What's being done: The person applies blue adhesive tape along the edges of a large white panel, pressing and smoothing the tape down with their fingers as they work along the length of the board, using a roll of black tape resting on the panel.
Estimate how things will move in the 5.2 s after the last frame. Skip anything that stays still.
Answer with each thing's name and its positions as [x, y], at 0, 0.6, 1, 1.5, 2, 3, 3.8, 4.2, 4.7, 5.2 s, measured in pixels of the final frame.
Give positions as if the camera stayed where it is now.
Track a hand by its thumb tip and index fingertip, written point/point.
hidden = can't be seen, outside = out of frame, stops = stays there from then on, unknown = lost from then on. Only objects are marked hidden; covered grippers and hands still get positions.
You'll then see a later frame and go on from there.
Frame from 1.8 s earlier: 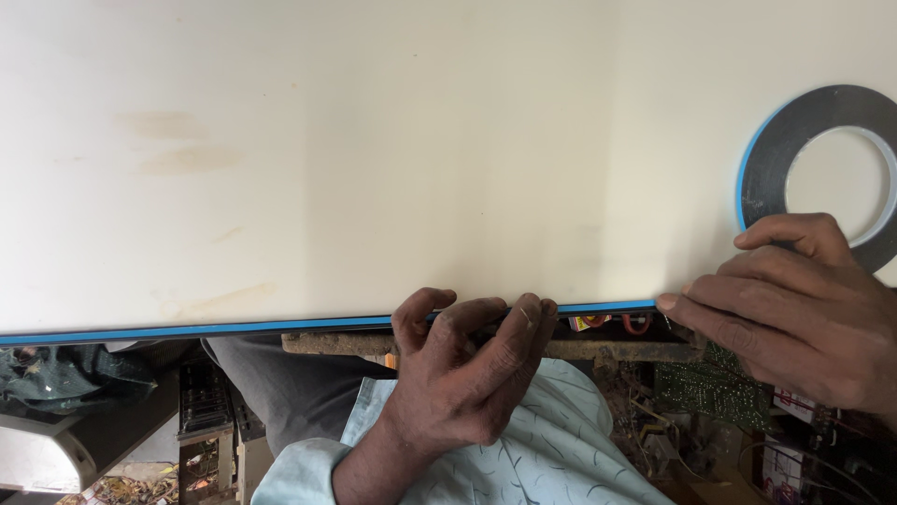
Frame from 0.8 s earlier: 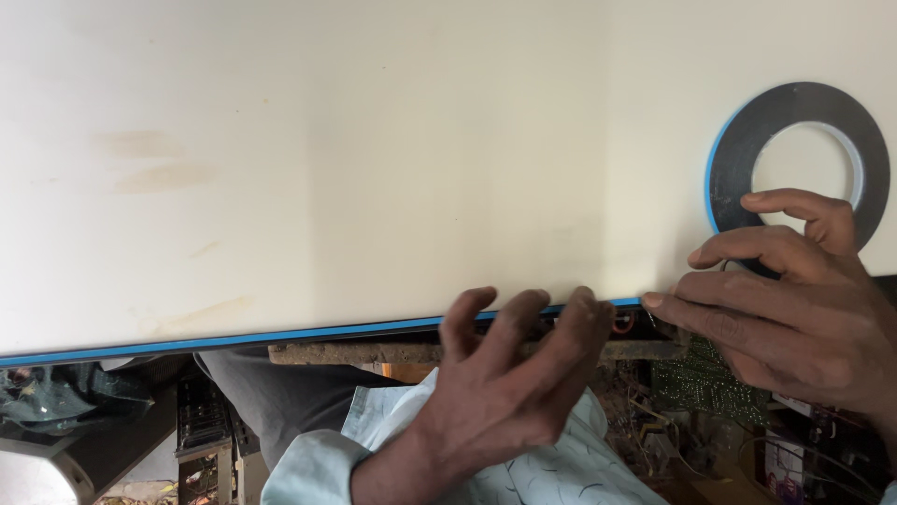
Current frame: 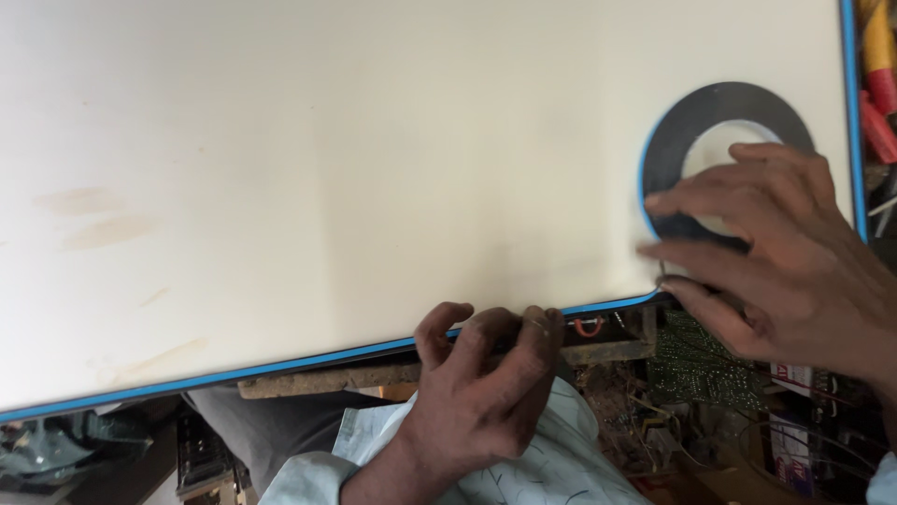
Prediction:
roll of black tape with blue backing: [729, 171] [769, 178] [795, 167] [820, 177] [808, 147] [812, 164] [808, 174] [803, 168] [820, 168] hidden
left hand: [541, 351]/[554, 319] [539, 348]/[553, 308] [533, 350]/[551, 313] [541, 366]/[558, 332] [536, 326]/[559, 280] [552, 325]/[563, 291] [555, 341]/[572, 287] [547, 338]/[569, 283] [546, 330]/[567, 287] [562, 337]/[579, 320]
right hand: [680, 298]/[656, 259] [733, 289]/[725, 193] [744, 271]/[770, 199] [787, 276]/[781, 215] [704, 238]/[696, 210] [734, 278]/[681, 261] [753, 282]/[705, 278] [766, 290]/[724, 288] [770, 298]/[741, 270] [760, 283]/[766, 276]

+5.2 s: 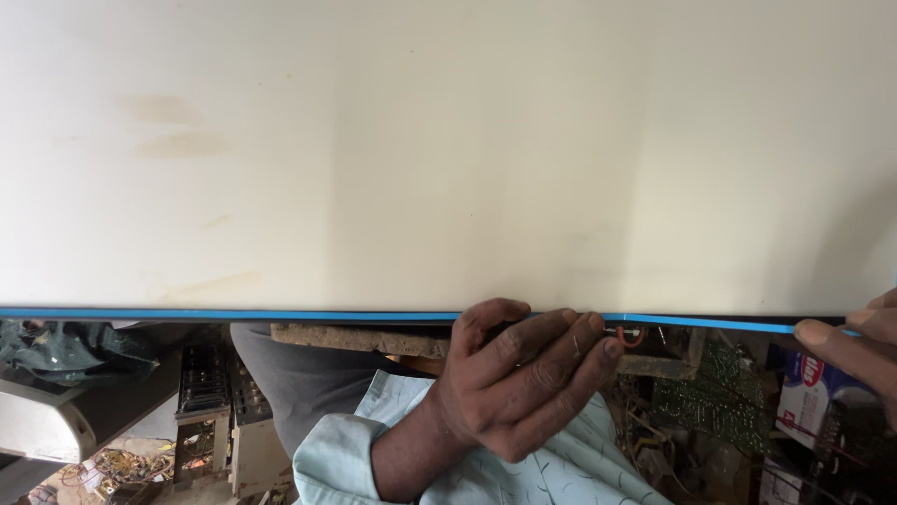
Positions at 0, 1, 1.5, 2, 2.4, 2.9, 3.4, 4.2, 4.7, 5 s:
left hand: [592, 354]/[614, 341] [577, 349]/[596, 333] [580, 347]/[611, 329] [589, 373]/[629, 326] [578, 362]/[618, 304] [601, 351]/[634, 310] [604, 360]/[631, 310] [579, 365]/[601, 328] [576, 358]/[598, 325] [575, 357]/[598, 322]
right hand: [787, 332]/[795, 325] [791, 363]/[797, 339] [807, 395]/[769, 350] [812, 364]/[768, 344] [802, 374]/[778, 337] [792, 337]/[795, 321] [788, 335]/[797, 337] [769, 332]/[783, 331] [766, 372]/[751, 320] [821, 384]/[776, 340]

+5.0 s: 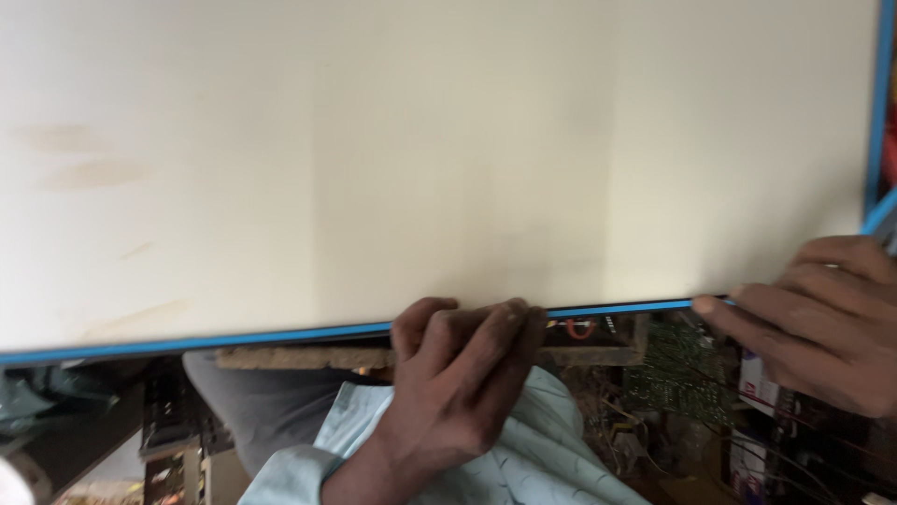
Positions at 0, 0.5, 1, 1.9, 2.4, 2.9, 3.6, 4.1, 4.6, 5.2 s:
roll of black tape with blue backing: [883, 220] [883, 224] [854, 222] [775, 320] [798, 304] [802, 370] [811, 368] [812, 366] [811, 368] [815, 361]
left hand: [519, 349]/[535, 313] [527, 341]/[540, 309] [606, 352]/[629, 312] [634, 345]/[654, 315] [635, 343]/[654, 314] [635, 346]/[656, 313] [633, 347]/[659, 310] [629, 343]/[655, 306] stops
right hand: [760, 353]/[716, 315] [724, 335]/[697, 312] [728, 345]/[691, 301] [770, 309]/[739, 298] [782, 313]/[761, 272] [766, 299]/[755, 290] [745, 308]/[759, 301] [743, 313]/[765, 311] [745, 314]/[762, 307] [740, 296]/[755, 299]

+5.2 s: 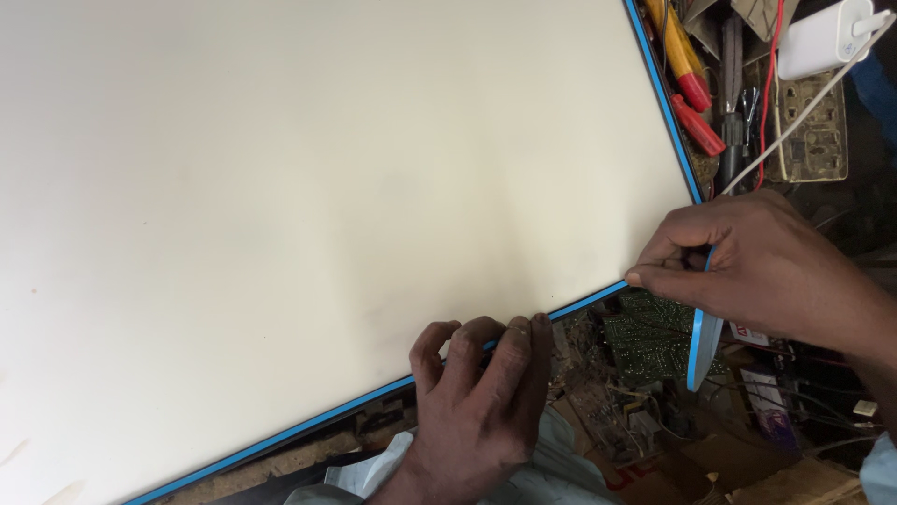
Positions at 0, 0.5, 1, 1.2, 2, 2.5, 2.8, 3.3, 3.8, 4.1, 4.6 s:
roll of black tape with blue backing: [705, 320] [684, 314] [680, 281] [706, 257] [702, 285] [807, 214] [738, 95] [679, 110] [672, 127] [667, 135] [669, 136]
left hand: [531, 361]/[537, 318] [584, 352]/[601, 297] [584, 343]/[596, 293] [585, 338]/[598, 284] [587, 335]/[597, 283] [583, 330]/[596, 280] [584, 330]/[596, 281] [586, 336]/[596, 284] stops
right hand: [622, 279]/[640, 276] [621, 280]/[639, 242] [647, 272]/[659, 215] [671, 281]/[676, 244] [718, 251]/[701, 240] [752, 177]/[740, 174] [689, 140]/[652, 139] [669, 277]/[636, 235] [671, 276]/[656, 246] [663, 283]/[656, 244] [660, 282]/[656, 249]

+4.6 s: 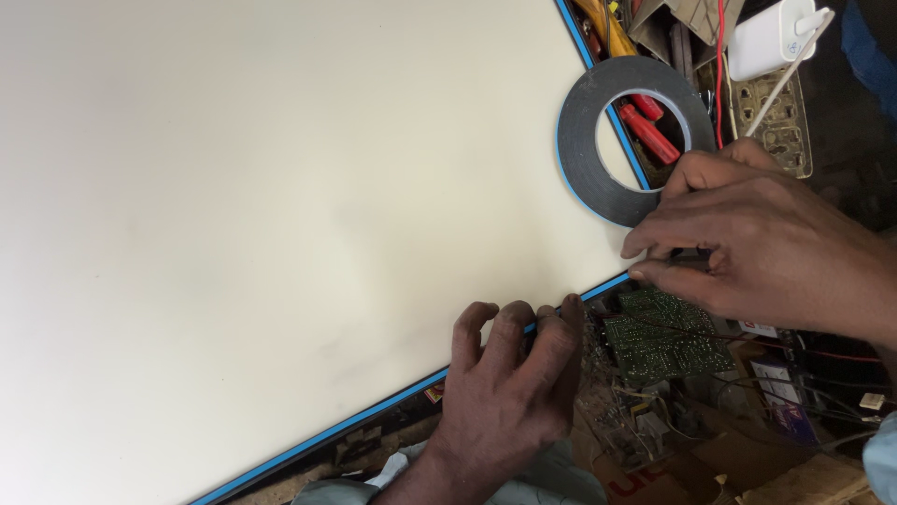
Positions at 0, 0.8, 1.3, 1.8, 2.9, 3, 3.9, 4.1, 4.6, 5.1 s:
roll of black tape with blue backing: [635, 140] [629, 140] [627, 141] [621, 140] [615, 149] [614, 146] [653, 81] [660, 86] [645, 117] [645, 117]
left hand: [565, 358]/[568, 299] [579, 355]/[594, 288] [591, 340]/[606, 279] [586, 340]/[599, 282] [577, 336]/[594, 277] [577, 337]/[594, 278] [573, 330]/[592, 274] [582, 333]/[596, 273] [579, 342]/[597, 283] [580, 340]/[598, 280]
right hand: [638, 289]/[633, 256] [637, 272]/[656, 253] [643, 272]/[644, 245] [649, 248]/[632, 212] [684, 218]/[644, 172] [667, 225]/[633, 175] [615, 140]/[615, 75] [642, 188]/[610, 156] [653, 280]/[637, 252] [650, 288]/[644, 260]

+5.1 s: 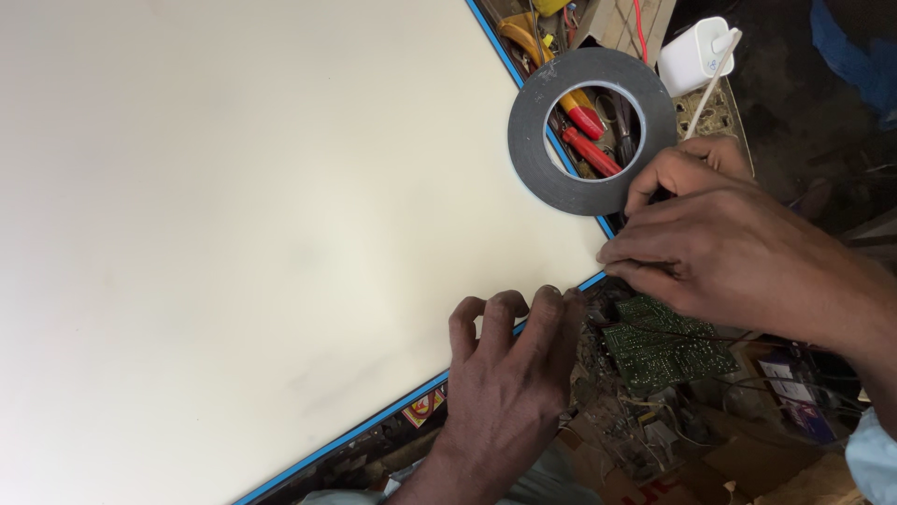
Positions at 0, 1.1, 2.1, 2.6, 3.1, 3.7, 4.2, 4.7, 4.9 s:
roll of black tape with blue backing: [591, 132] [591, 132] [565, 179] [567, 173] [606, 144] stops
left hand: [557, 352]/[567, 291] [561, 350]/[582, 283] [549, 350]/[578, 286] [555, 347]/[583, 280] [533, 391]/[538, 320] outside/[298, 503] outside outside/[322, 486] [403, 498]/[358, 459]
right hand: [622, 295]/[613, 268] [620, 266]/[602, 223] [626, 285]/[625, 266] [638, 268]/[662, 264] [661, 318]/[664, 284] [449, 385]/[443, 374] [411, 415]/[428, 371] [394, 405]/[424, 396] [430, 436]/[444, 422]

